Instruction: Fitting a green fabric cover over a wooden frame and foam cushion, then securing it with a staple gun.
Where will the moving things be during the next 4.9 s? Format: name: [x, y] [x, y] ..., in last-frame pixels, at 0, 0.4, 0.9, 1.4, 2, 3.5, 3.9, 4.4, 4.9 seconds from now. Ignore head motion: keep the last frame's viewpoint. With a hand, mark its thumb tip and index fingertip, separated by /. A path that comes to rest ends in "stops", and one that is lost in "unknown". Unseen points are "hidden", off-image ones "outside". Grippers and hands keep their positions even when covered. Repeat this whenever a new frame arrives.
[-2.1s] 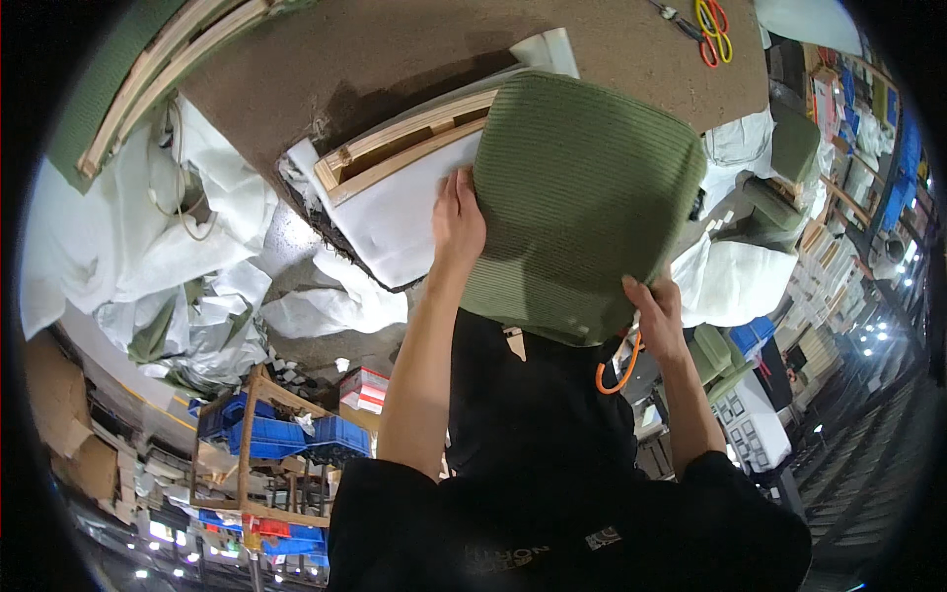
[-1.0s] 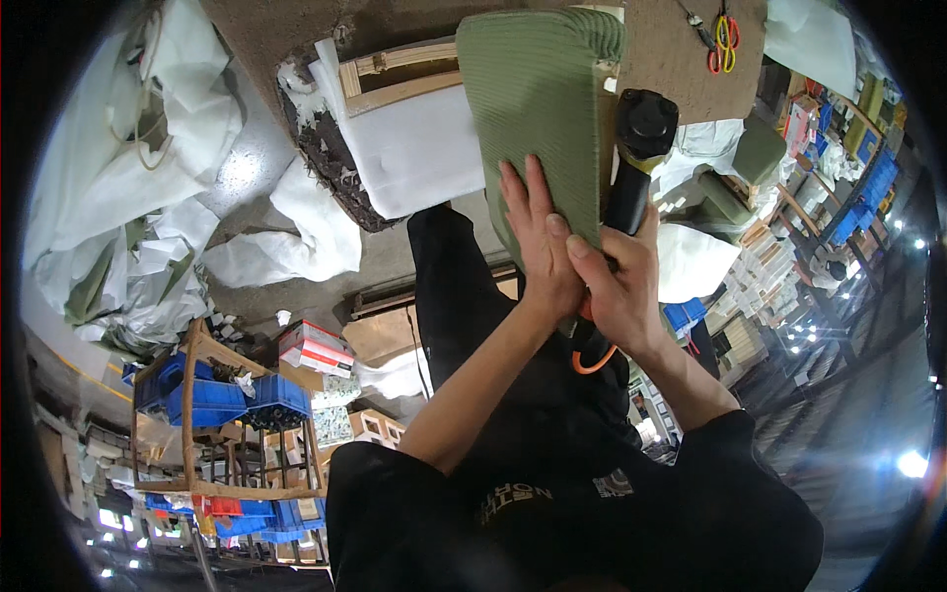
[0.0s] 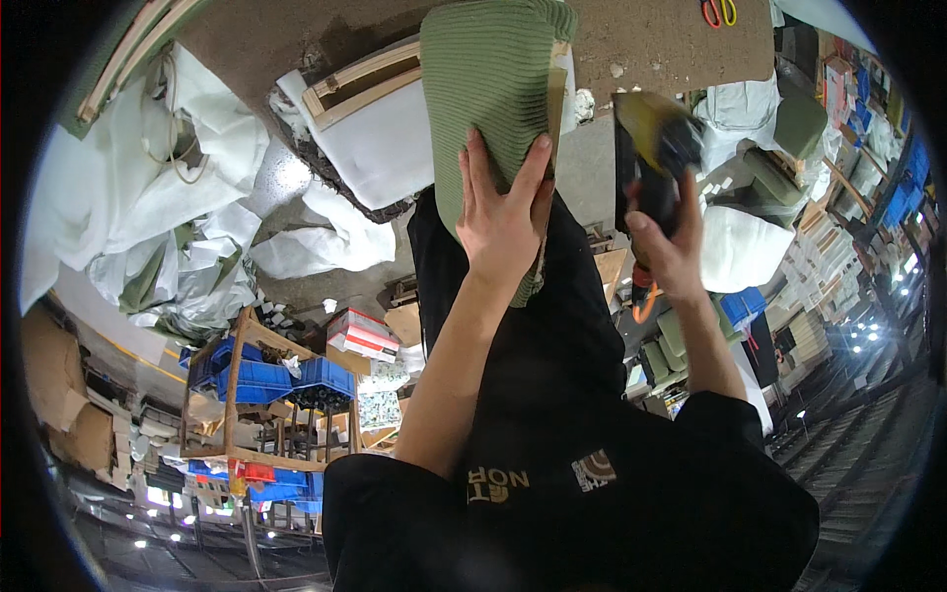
green fabric-covered cushion on wooden frame: [493, 126] [490, 128] [480, 139] [522, 146] [477, 25] [455, 59] [437, 58] [360, 114] [341, 128]
yellow and black pneumatic staple gun: [654, 160] [615, 237] [638, 223] [605, 182] [603, 99] [569, 77] [536, 53] [441, 135] [427, 151]
left hand: [545, 181]/[546, 136] [540, 201]/[539, 148] [542, 216]/[516, 150] [470, 219]/[469, 224] [446, 122]/[403, 140] [406, 144]/[432, 133] [404, 147]/[435, 130] [429, 200]/[456, 162] [418, 232]/[380, 204]
right hand: [632, 207]/[644, 173] [621, 271]/[616, 221] [605, 265]/[619, 232] [549, 250]/[575, 231] [578, 97]/[580, 99] [548, 174]/[564, 166] [511, 150]/[538, 147] [441, 254]/[459, 242] [416, 253]/[442, 241]

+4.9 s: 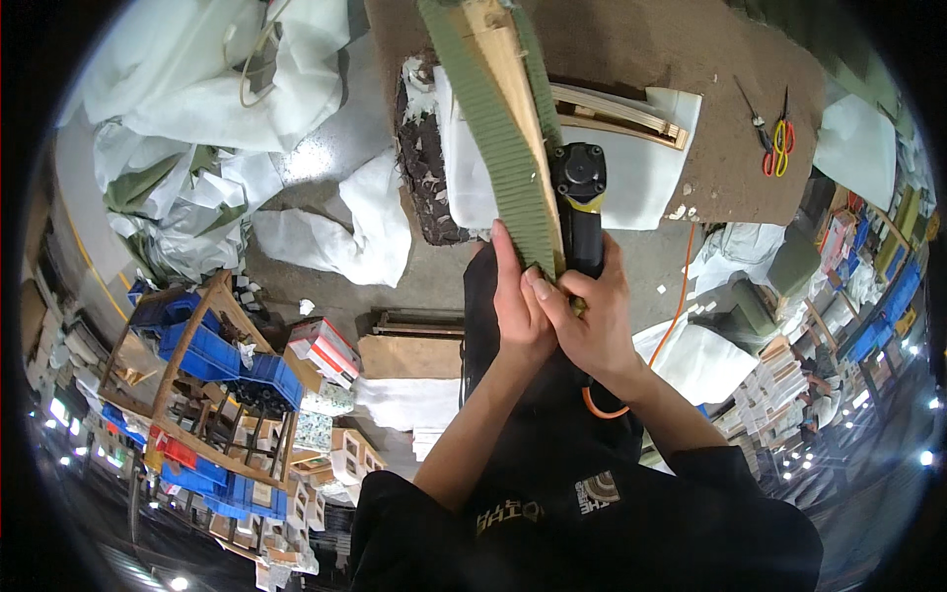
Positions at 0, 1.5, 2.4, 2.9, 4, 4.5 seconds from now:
green fabric-covered cushion on wooden frame: [503, 133] [561, 157] [588, 199] [556, 208] [588, 214] [588, 182]
yellow and black pneumatic staple gun: [582, 200] [677, 291] [665, 234] [620, 249] [666, 371] [714, 337]
left hand: [532, 270]/[493, 225] [613, 276]/[581, 211] [585, 281]/[566, 225] [559, 305]/[522, 252] [614, 318]/[611, 258] [602, 313]/[611, 247]
right hand: [533, 289]/[555, 286] [680, 336]/[682, 266] [606, 323]/[634, 299] [578, 329]/[588, 325] [660, 399]/[671, 351] [680, 376]/[685, 360]

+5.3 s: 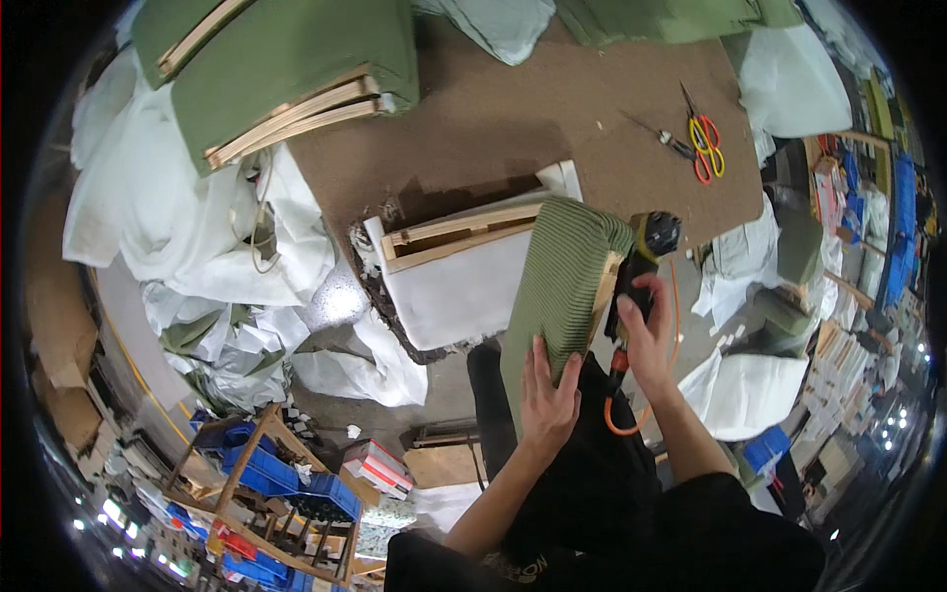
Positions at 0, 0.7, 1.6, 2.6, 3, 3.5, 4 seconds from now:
green fabric-covered cushion on wooden frame: [559, 296] [588, 308] [595, 299] [542, 322] [545, 323] [542, 321] [568, 299]
yellow and black pneumatic staple gun: [642, 266] [686, 257] [670, 245] [633, 223] [655, 283] [664, 296] [657, 287]
left hand: [567, 382]/[570, 350] [614, 381]/[620, 351] [545, 221]/[536, 208] [585, 234]/[565, 213] [614, 261]/[589, 220] [607, 265]/[588, 218] [588, 321]/[572, 276]
right hand: [621, 300]/[633, 280] [657, 267]/[662, 274] [635, 286]/[633, 314] [640, 237]/[641, 242] [635, 321]/[650, 301] [640, 331]/[648, 310] [619, 313]/[633, 300]

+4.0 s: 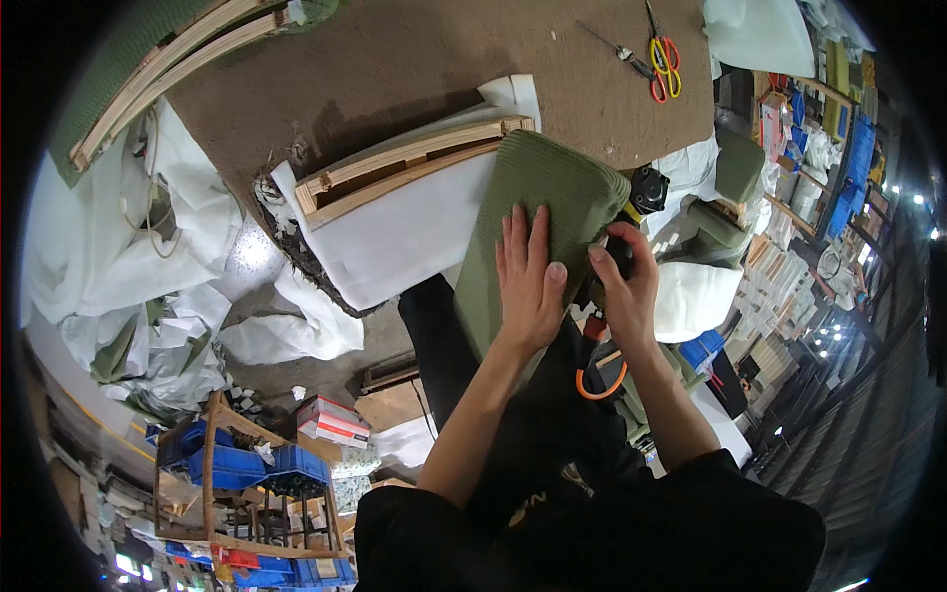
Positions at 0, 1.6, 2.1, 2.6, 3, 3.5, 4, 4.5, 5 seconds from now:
green fabric-covered cushion on wooden frame: [533, 237] [547, 231] [552, 234] [541, 240] [539, 237] [529, 243] [516, 240] [444, 298] [431, 271]
yellow and black pneumatic staple gun: [633, 222] [620, 194] [665, 283] [637, 306] [621, 340] [627, 194] [563, 139] stops
left hand: [564, 264]/[534, 210] [568, 246]/[559, 196] [576, 247]/[589, 201] [576, 276]/[581, 232] [556, 311]/[543, 265] [474, 262]/[454, 248] [462, 258]/[459, 255] [420, 289]/[341, 304] [349, 300]/[347, 290]
right hand: [592, 250]/[605, 235] [601, 236]/[608, 214] [646, 309]/[646, 283] [634, 328]/[637, 288] [622, 357]/[626, 313] [612, 206]/[626, 196] [571, 169]/[560, 159] [448, 279]/[440, 240] [517, 257]/[518, 259]

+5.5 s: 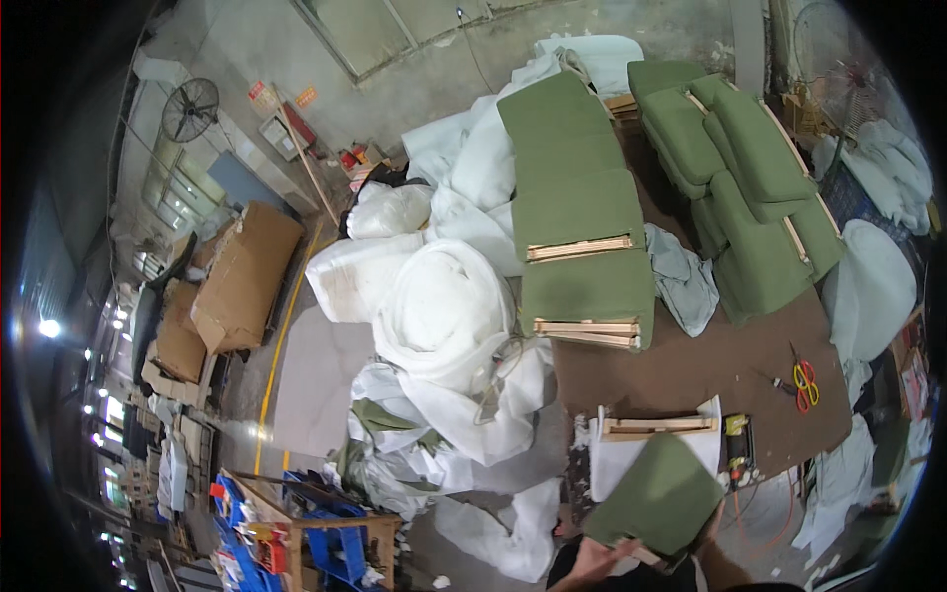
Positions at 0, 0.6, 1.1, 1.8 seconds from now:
green fabric-covered cushion on wooden frame: [656, 500] [632, 531] [615, 398] [573, 162]
left hand: [634, 544]/[621, 516] [581, 542]/[559, 521] [529, 395]/[530, 404] [539, 178]/[526, 175]
right hand: [720, 501]/[693, 491] [714, 528]/[698, 527] [698, 397]/[715, 373] [624, 158]/[648, 138]

